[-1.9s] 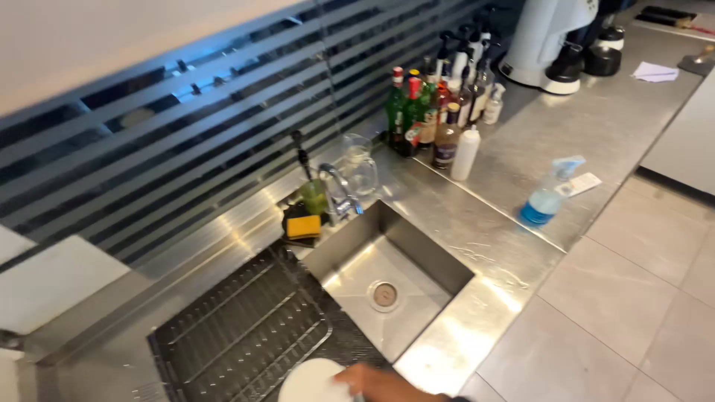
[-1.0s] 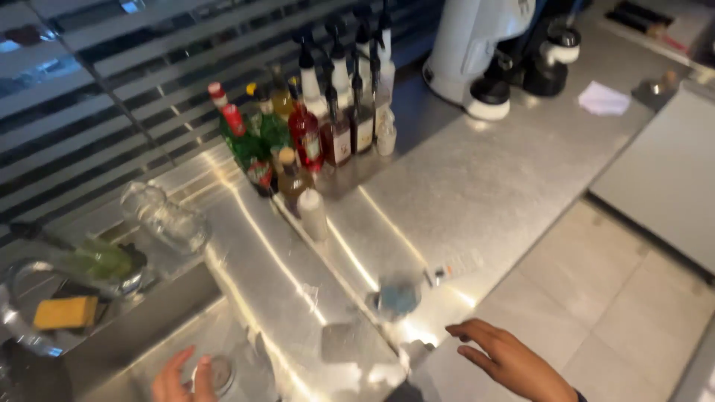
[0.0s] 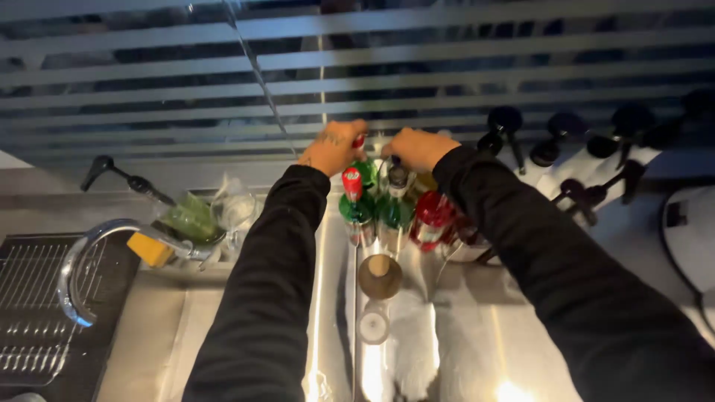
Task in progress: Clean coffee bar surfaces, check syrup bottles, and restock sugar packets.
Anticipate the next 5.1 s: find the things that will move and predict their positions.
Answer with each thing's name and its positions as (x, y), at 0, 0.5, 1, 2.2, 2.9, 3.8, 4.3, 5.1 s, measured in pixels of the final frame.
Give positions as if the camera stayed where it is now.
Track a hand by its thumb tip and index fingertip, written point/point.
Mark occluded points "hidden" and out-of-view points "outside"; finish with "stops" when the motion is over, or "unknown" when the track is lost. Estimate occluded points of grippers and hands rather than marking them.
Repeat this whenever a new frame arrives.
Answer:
green bottle with red-and-white cap: (362, 170) (320, 159) (309, 147) (301, 123) stops
clear gin bottle with yellow cap: (393, 170) (366, 148) (344, 143) (341, 130) stops
yellow bottle with grey cap: (423, 181) (423, 181) hidden (386, 144) (376, 130) stops
green bottle with red cap: (356, 208) (356, 208) (356, 208) (361, 212) (323, 185) (319, 180) stops
green bottle with black cap: (394, 210) (394, 210) (394, 210) (394, 210) (395, 218) (352, 178) stops
red liqueur bottle: (431, 218) (431, 218) (431, 218) (431, 218) (431, 218) (431, 218) (400, 204) (411, 174)
brown bottle with cork stopper: (380, 275) (380, 275) (380, 275) (380, 275) (380, 275) (380, 275) (386, 277) (405, 280)
white pump bottle with pink label: (536, 170) (536, 170) (536, 170) (536, 170) (536, 170) (536, 170) (536, 170) (524, 185)
left hand: (361, 170)/(367, 139) (316, 124)/(308, 104) (300, 110)/(298, 89) (366, 197)/(351, 181) (324, 161)/(309, 149) (339, 262)/(334, 224) (395, 292)/(385, 254) (462, 183)/(457, 155)
right hand: (402, 172)/(384, 163) (369, 127)/(359, 118) (344, 111)/(340, 90) (391, 109)/(386, 107) (391, 206)/(393, 186) (423, 202)/(423, 171) (406, 178)/(406, 171) (545, 153)/(537, 115)

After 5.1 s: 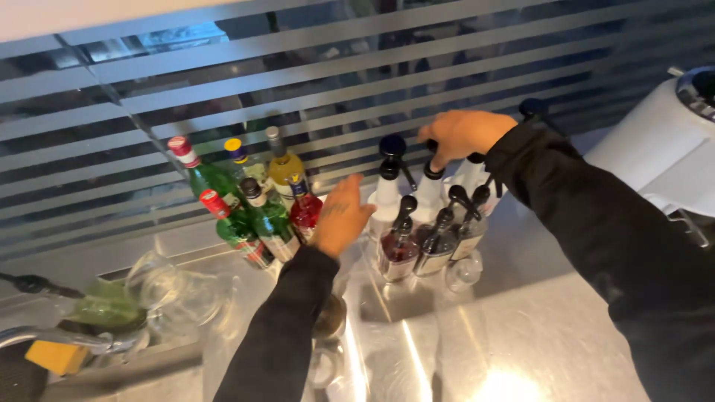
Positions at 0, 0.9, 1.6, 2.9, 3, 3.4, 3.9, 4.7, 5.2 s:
white pump bottle with brownish label: (385, 201) (366, 171) (353, 172) stops
white pump bottle with pink label: (429, 194) (402, 169) (390, 166) stops
white pump bottle with green label: (468, 179) (468, 179) (471, 175) (429, 157) stops
white pump bottle with red fruit label: (495, 188) (495, 188) (495, 188) (499, 180) (498, 176) (478, 158) (465, 148) stops
glass pump bottle of clear syrup: (469, 234) (469, 234) (469, 234) (469, 234) (469, 234) (469, 234) (469, 234) (519, 155) (488, 145)
left hand: (371, 205)/(361, 181) (367, 133)/(354, 121) (359, 202)/(342, 169) (422, 250)/(404, 230) (422, 249)/(406, 234) (422, 244)/(407, 228) (425, 247)/(415, 234) (423, 239)/(406, 224) (425, 235)/(409, 225)
right hand: (431, 165)/(418, 135) (393, 97)/(402, 80) (470, 137)/(484, 124) (506, 122)/(521, 111) (503, 117)/(514, 113) (484, 76)/(500, 73) (530, 89)/(531, 82) (520, 129)/(531, 122) (469, 223)/(461, 196)

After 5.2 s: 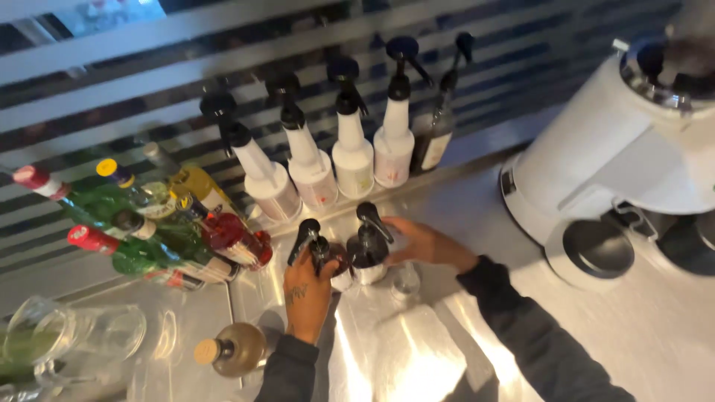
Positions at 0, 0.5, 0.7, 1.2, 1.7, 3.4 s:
glass pump bottle of red syrup: (330, 262) (333, 262) (332, 260) (333, 259) (333, 261) (478, 120)
glass pump bottle of dark syrup: (368, 255) (433, 216) (485, 156) (459, 129) (446, 139) (438, 134)
right hand: (400, 230)/(391, 200) (432, 204)/(443, 190) (480, 145)/(494, 132) (455, 110)/(463, 98) (438, 123)/(444, 106) (460, 151)/(465, 128)

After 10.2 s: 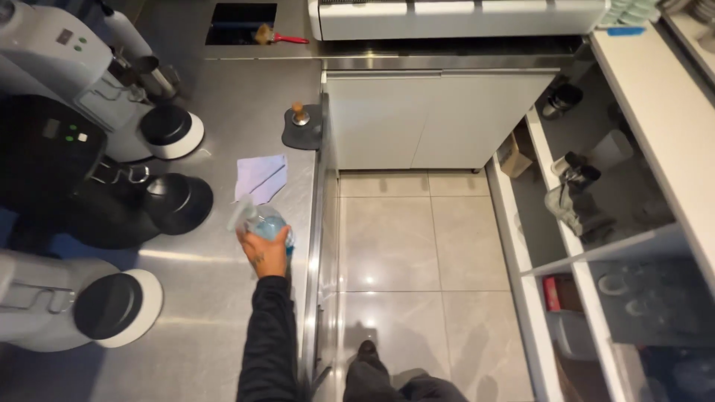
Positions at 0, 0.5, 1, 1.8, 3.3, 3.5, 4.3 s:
yellow cleaning cloth: hidden outside (546, 398) outside outside outside outside
left hand: (286, 231)/(240, 227) (304, 354)/(263, 358) outside outside unknown

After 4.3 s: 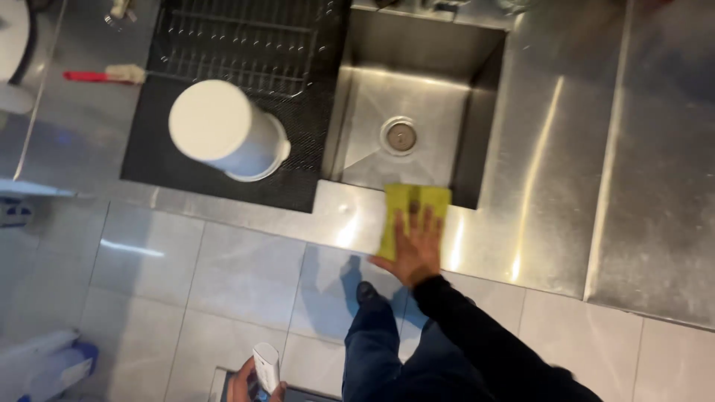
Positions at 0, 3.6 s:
yellow cleaning cloth: (413, 220) (699, 235)
right hand: (372, 264)/(400, 214) (667, 231)/outside

